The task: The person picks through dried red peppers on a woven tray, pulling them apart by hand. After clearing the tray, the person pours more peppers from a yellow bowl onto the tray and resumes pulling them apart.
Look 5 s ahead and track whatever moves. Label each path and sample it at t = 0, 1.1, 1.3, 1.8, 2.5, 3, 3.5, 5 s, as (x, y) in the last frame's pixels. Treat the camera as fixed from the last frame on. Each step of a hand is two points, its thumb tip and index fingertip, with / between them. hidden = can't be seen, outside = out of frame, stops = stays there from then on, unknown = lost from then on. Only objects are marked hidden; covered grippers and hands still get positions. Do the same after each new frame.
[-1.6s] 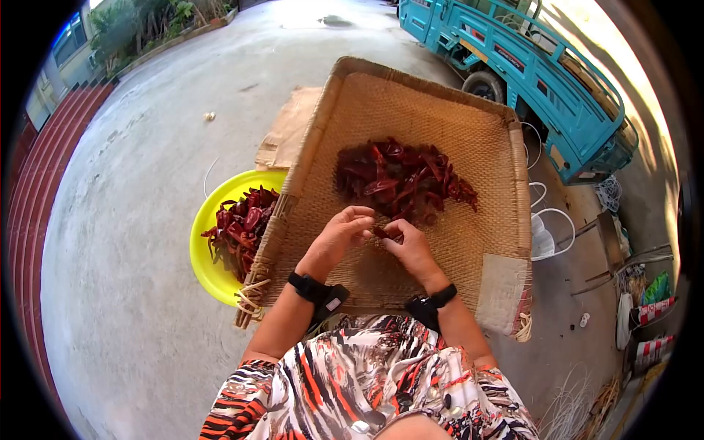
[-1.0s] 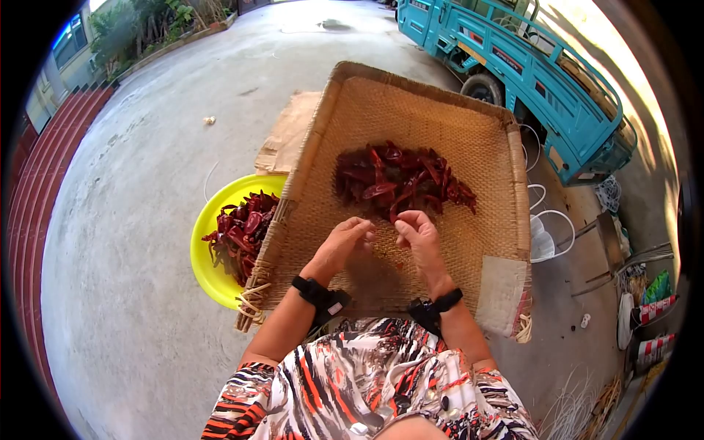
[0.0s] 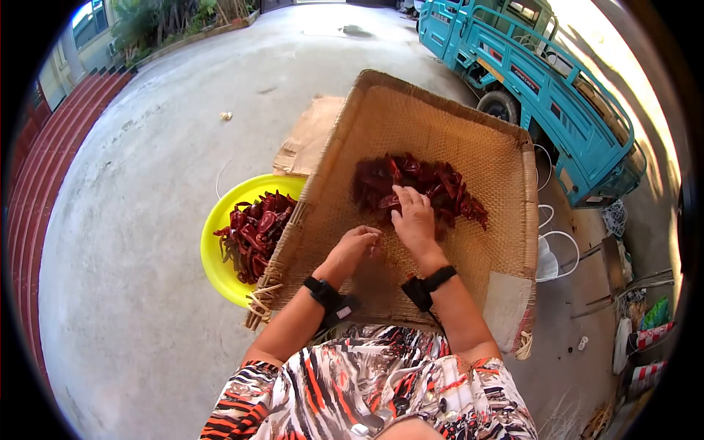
pile of dried red peppers: (416, 189) (416, 189) (416, 189) (406, 199) (394, 224) (408, 251) (401, 253) (420, 265)
curved dried red pepper: (389, 202) (388, 210) (289, 177) hidden hidden hidden hidden hidden
left hand: (377, 234)/(379, 233) (369, 211)/(379, 215) (307, 195)/(328, 183) (347, 206)/(364, 206) (358, 218)/(344, 198) (374, 228)/(368, 209) (372, 231)/(371, 218) (350, 207)/(365, 204)
right hand: (396, 211)/(397, 190) (401, 227)/(393, 228) (425, 222)/(421, 219) (450, 158)/(455, 155) (370, 175)/(378, 163) (392, 218)/(390, 207) (423, 218)/(419, 216) (410, 223)/(411, 214)

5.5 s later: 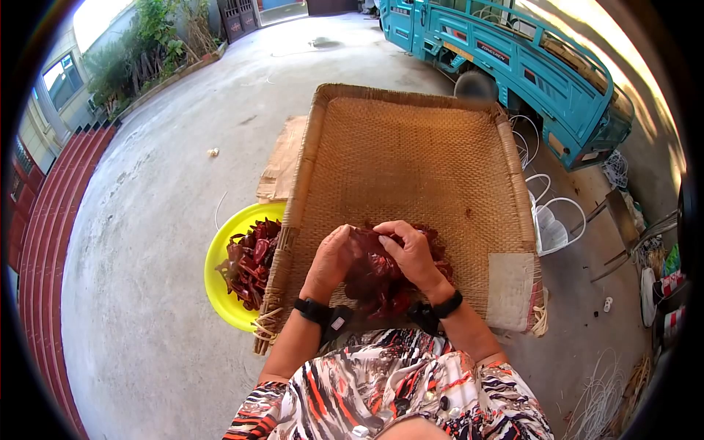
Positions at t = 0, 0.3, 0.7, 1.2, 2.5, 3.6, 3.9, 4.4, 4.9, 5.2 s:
dried red pepper: (368, 234) (365, 232) (283, 210) hidden hidden hidden hidden hidden hidden hidden
dried red pepper: hidden hidden hidden hidden (416, 238) (329, 206) hidden hidden hidden hidden
dried red pepper: hidden hidden hidden hidden hidden hidden hidden (418, 235) (380, 248) (382, 242)
left hand: (343, 226)/(352, 233) (362, 234)/(369, 236) (271, 219)/(283, 200) (364, 237)/(365, 221) (301, 217)/(314, 204) (310, 216)/(323, 223) (259, 219)/(278, 198) (355, 232)/(358, 219) (377, 248)/(380, 246) (367, 238)/(373, 238)
right hand: (384, 238)/(379, 229) (384, 236)/(382, 226) (434, 218)/(432, 212) (407, 241)/(405, 232) (419, 247)/(420, 229) (431, 222)/(427, 217) (437, 236)/(440, 221) (424, 240)/(426, 227) (382, 257)/(384, 245) (393, 248)/(393, 234)

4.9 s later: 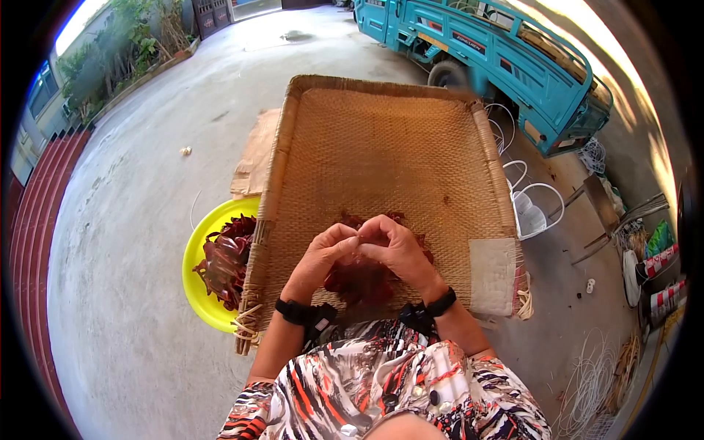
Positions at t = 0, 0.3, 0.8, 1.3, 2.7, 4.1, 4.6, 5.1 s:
dried red pepper: hidden hidden hidden (385, 227) (359, 237) hidden hidden hidden
thin dried red pepper: hidden hidden hidden hidden hidden (364, 237) (284, 198) hidden
left hand: (355, 238)/(358, 237) (345, 229)/(350, 229) (213, 230)/(223, 219) (322, 224)/(325, 217) (346, 230)/(351, 231) (359, 245)/(357, 234) (274, 212)/(275, 209) (276, 213)/(271, 203)
right hand: (361, 247)/(362, 235) (372, 238)/(371, 223) (428, 212)/(439, 195) (393, 228)/(391, 220) (360, 240)/(364, 232) (374, 240)/(376, 235) (411, 221)/(414, 212) (409, 240)/(414, 230)

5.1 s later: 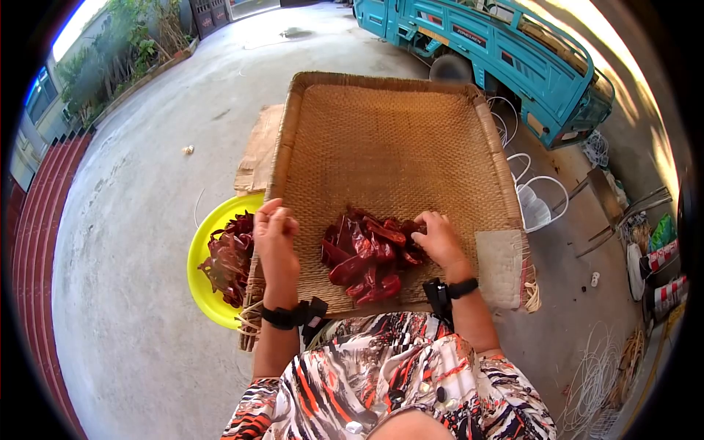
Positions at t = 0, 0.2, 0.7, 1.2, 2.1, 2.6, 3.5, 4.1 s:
dried red pepper: (411, 228) (407, 218) (382, 246) hidden hidden hidden hidden hidden
thin dried red pepper: hidden hidden hidden hidden (396, 241) (265, 192) hidden hidden
left hand: (280, 208)/(275, 198) (356, 226)/(356, 217) (373, 242)/(374, 241) (229, 217)/(210, 211) (390, 250)/(392, 234) (256, 204)/(256, 195) (352, 226)/(351, 230) (314, 226)/(306, 212)
right hand: (414, 233)/(419, 223) (409, 224)/(412, 219) (390, 249)/(386, 244) (432, 242)/(435, 229) (402, 247)/(403, 242) (436, 260)/(441, 252) (385, 248)/(384, 237) (385, 207)/(377, 196)

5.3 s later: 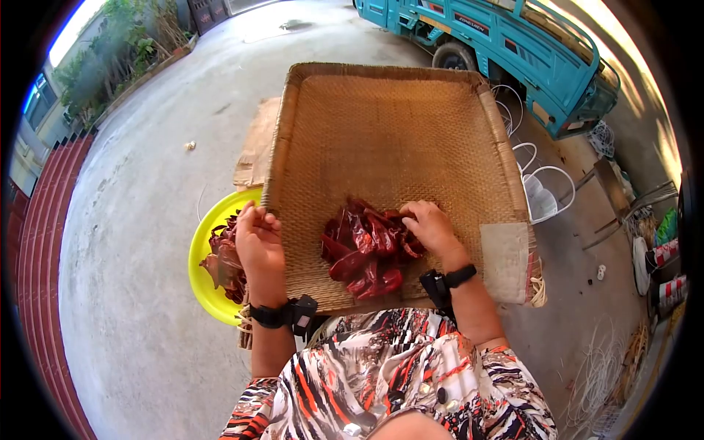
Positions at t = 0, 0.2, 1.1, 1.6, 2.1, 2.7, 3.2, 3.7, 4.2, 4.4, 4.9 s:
curved dried red pepper: hidden (395, 211) (231, 199) hidden hidden hidden hidden hidden hidden hidden hidden
dried red pepper: hidden hidden hidden hidden hidden hidden hidden (414, 221) (380, 233) (384, 230) (383, 227)
left hand: (250, 209)/(253, 203) (315, 210)/(317, 201) (224, 208)/(233, 207) (343, 215)/(342, 203) (351, 213)/(351, 218) (276, 201)/(269, 190) (335, 214)/(332, 203) (361, 224)/(363, 217) (376, 229)/(378, 230) (376, 230)/(379, 232) (381, 232)/(383, 233)
right hand: (405, 221)/(405, 210) (405, 214)/(405, 207) (437, 233)/(439, 222) (427, 226)/(427, 219) (400, 234)/(399, 219) (417, 232)/(410, 217) (412, 228)/(413, 221) (413, 219)/(417, 216) (386, 245)/(389, 239) (391, 243)/(392, 236) (392, 230)/(393, 227)

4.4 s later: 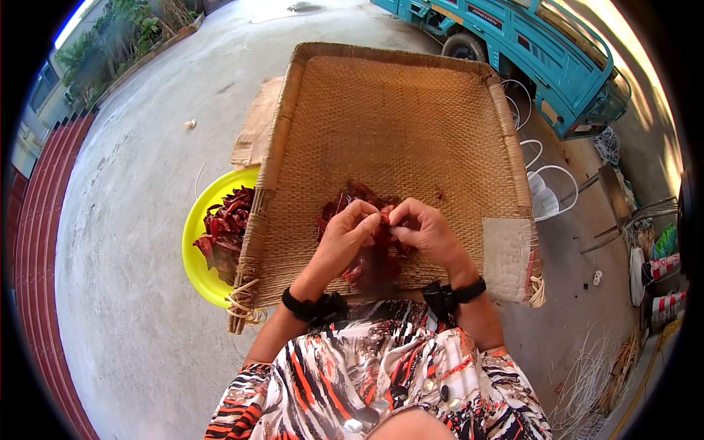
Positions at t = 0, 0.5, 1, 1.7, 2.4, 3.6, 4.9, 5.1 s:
left hand: (376, 216)/(380, 219) (382, 219)/(384, 220) (383, 216)/(389, 214) (239, 186)/(222, 175) (373, 218)/(373, 222) (371, 214)/(367, 191) (301, 190)/(295, 169) (358, 207)/(351, 192)
right hand: (392, 230)/(393, 224) (395, 217)/(395, 214) (401, 206)/(386, 204) (395, 236)/(399, 218) (391, 234)/(386, 219) (390, 214)/(387, 202) (398, 222)/(403, 214) (395, 221)/(398, 214)

